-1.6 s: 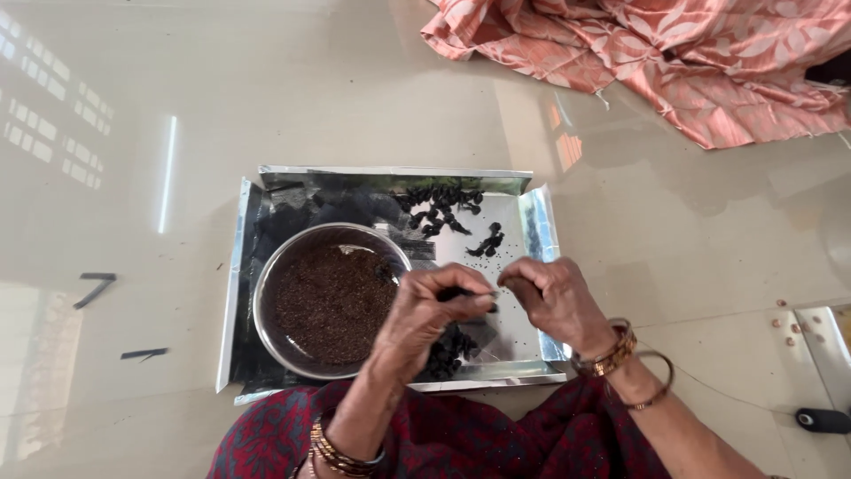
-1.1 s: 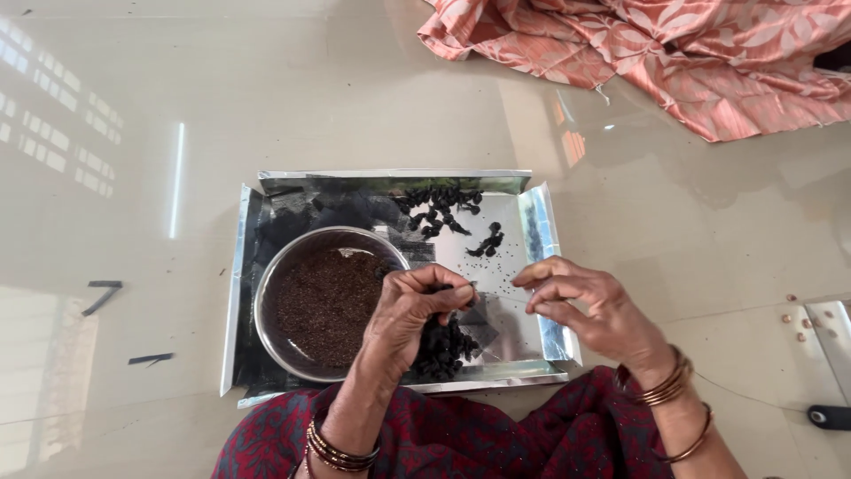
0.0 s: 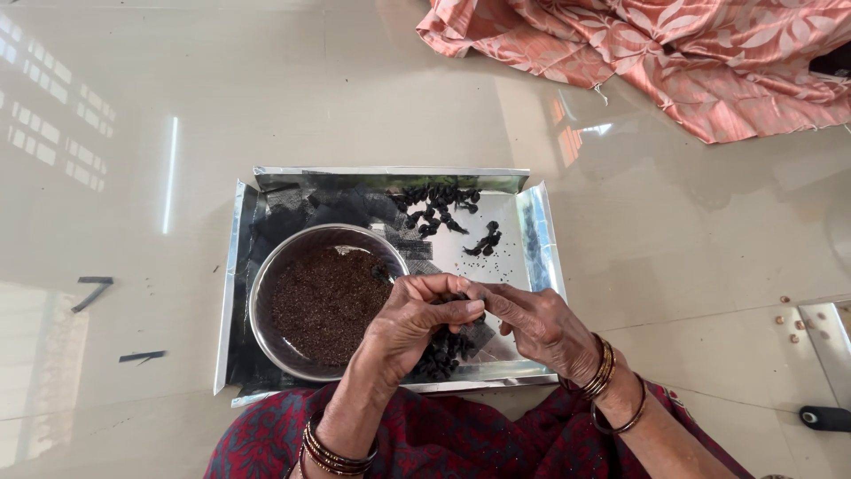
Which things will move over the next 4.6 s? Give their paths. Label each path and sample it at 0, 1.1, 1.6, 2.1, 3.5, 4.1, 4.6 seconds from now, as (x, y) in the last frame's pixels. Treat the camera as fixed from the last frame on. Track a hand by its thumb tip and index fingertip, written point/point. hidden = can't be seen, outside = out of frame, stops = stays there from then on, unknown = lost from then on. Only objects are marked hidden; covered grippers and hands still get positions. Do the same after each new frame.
small black fabric pouch: (472, 306) (475, 303) (463, 287) (473, 304) (483, 315) (471, 292) (481, 308)
thin black thread: (487, 301) (640, 311) (475, 313) (490, 283) (491, 303) (482, 282) (612, 254)
left hand: (477, 306)/(476, 297) (474, 301)/(469, 302) (460, 291)/(458, 285) (476, 304)/(473, 302) (477, 312)/(478, 301) (462, 284)/(467, 284) (475, 297)/(478, 296)
right hand: (515, 314)/(469, 281) (654, 265)/(650, 249) (491, 326)/(479, 333) (508, 263)/(493, 280) (527, 320)/(463, 278) (511, 306)/(502, 272) (626, 248)/(642, 238)

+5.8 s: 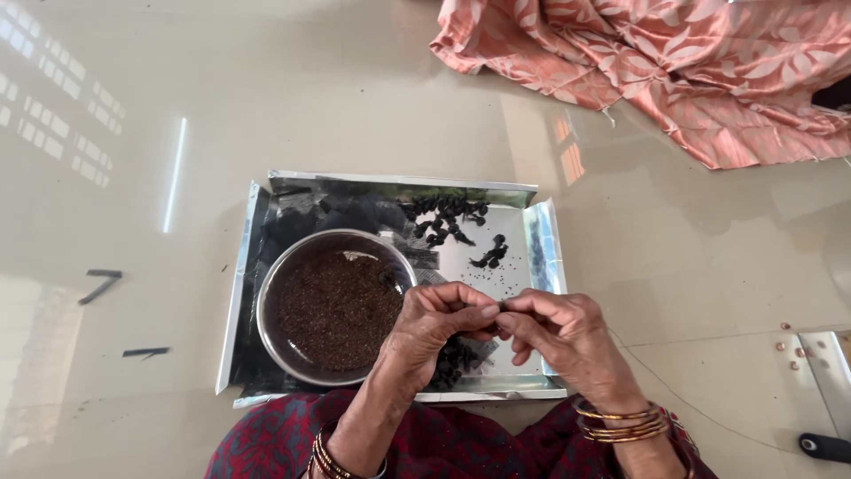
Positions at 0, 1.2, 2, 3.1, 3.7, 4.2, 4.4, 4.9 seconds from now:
small black fabric pouch: (497, 309) (501, 330) (488, 334) (498, 284) (488, 297) stops
thin black thread: (505, 309) (519, 321) hidden (489, 293) (493, 302) stops
left hand: (488, 312)/(486, 307) (495, 331)/(494, 321) (492, 328)/(488, 325) (477, 297)/(477, 293) (481, 303)/(482, 298) (479, 299)/(471, 303) (482, 304)/(475, 308) (490, 303)/(485, 310)
right hand: (501, 322)/(498, 320) (530, 321)/(522, 325) (586, 288)/(585, 274) (516, 293)/(508, 283) (504, 307)/(500, 301) (490, 324)/(501, 309) (491, 322)/(502, 307) (502, 312)/(491, 314)

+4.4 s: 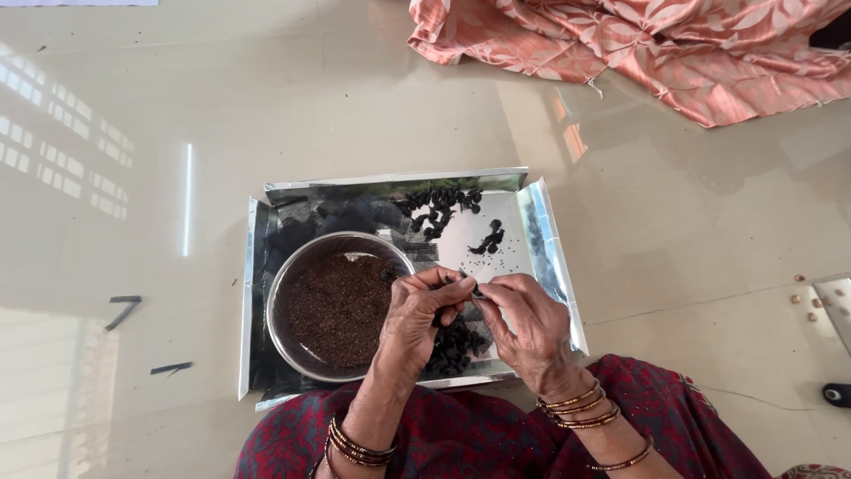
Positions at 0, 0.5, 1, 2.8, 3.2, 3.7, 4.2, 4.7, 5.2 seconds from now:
small black fabric pouch: (471, 286) (473, 281) (479, 297) (470, 279) (482, 308) (487, 310) (489, 315) (485, 301) (486, 307)
thin black thread: (479, 290) (481, 287) (508, 276) (648, 300) (495, 302) (512, 300) (499, 317) (510, 311) (514, 310)
left hand: (469, 285)/(463, 290) (474, 283)/(471, 291) (480, 295)/(475, 300) (471, 287)/(465, 287) (485, 309)/(477, 311) (487, 316)/(481, 316) (487, 327)/(481, 322) (480, 298)/(474, 299) (490, 311)/(482, 312)
right hand: (477, 301)/(484, 285) (492, 291)/(483, 295) (519, 273)/(507, 275) (624, 474)/(591, 433) (500, 321)/(478, 271) (522, 296)/(515, 307) (506, 328)/(491, 317) (520, 310)/(512, 321) (526, 302)/(518, 316)

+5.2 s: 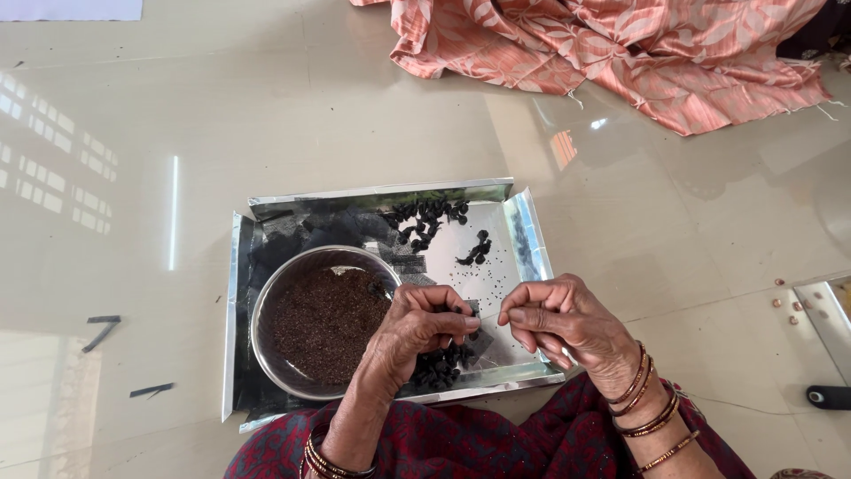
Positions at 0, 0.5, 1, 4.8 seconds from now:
left hand: (477, 322)/(470, 322) (473, 320)/(469, 321) (466, 307)/(462, 305) (471, 314)/(466, 310)
right hand: (514, 312)/(506, 326) (503, 312)/(496, 324) (487, 320)/(481, 334) unknown

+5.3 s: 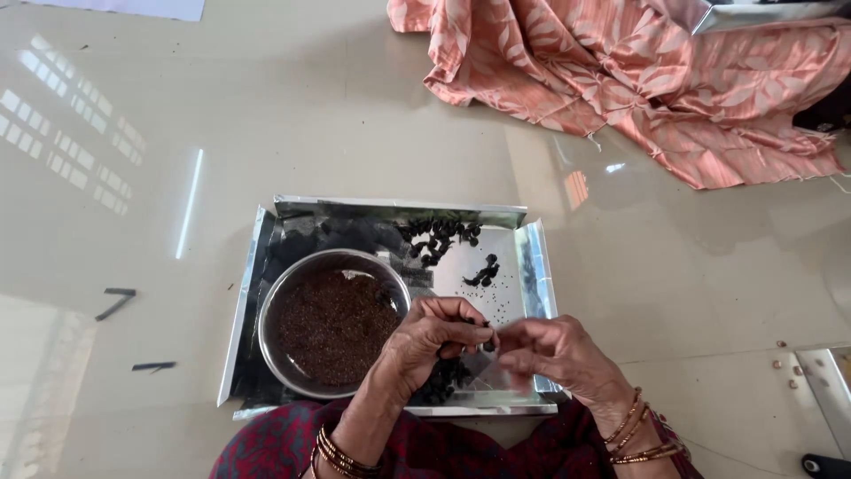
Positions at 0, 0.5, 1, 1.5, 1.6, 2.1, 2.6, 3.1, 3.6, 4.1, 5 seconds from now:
small black fabric pouch: (488, 338) (494, 341) (499, 345) (500, 344) (495, 336) (485, 325) (484, 317) (484, 310) (486, 320) stops
thin black thread: (500, 337) (498, 333) (499, 329) (512, 316) (510, 328) (529, 301) (495, 325) (492, 319) (496, 322) (493, 327) (489, 336)
left hand: (485, 331)/(480, 329) (492, 343)/(485, 339) (500, 352)/(491, 341) (498, 345)/(497, 338) (490, 335)/(485, 328) (482, 320)/(476, 317) (477, 312)/(472, 309) (480, 314)/(477, 309) (483, 316)/(478, 314) stops
right hand: (505, 358)/(494, 334) (508, 327)/(500, 338) (507, 321)/(501, 332) (518, 311)/(512, 322) (519, 323)/(513, 335) (542, 314)/(528, 323) (507, 330)/(501, 321) (493, 327)/(494, 316) (508, 322)/(501, 322) (623, 287)/(617, 277) (499, 340)/(489, 352)

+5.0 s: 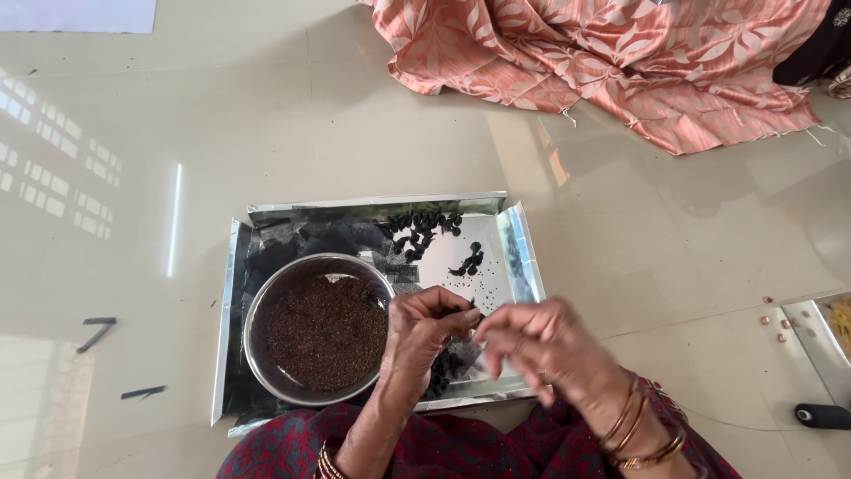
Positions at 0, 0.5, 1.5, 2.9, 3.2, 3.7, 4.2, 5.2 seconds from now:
small black fabric pouch: (473, 314) (499, 347) (485, 321) (481, 317) (475, 313) (458, 304) (467, 312) (481, 325)
thin black thread: (479, 333) (506, 316) (493, 308) (486, 315) (485, 315) (624, 282) (628, 294) (512, 291)
left hand: (473, 314)/(470, 312) (502, 350)/(499, 343) (480, 323)/(474, 315) (475, 326)/(474, 317) (465, 315)/(468, 307) (455, 307)/(452, 305) (464, 311)/(463, 307) (477, 319)/(477, 315)
right hand: (489, 337)/(480, 349) (515, 309)/(502, 317) (507, 323)/(485, 288) (529, 346)/(468, 329) (535, 353)/(487, 330) (634, 286)/(650, 290) (647, 290)/(652, 286) (543, 288)/(518, 265)

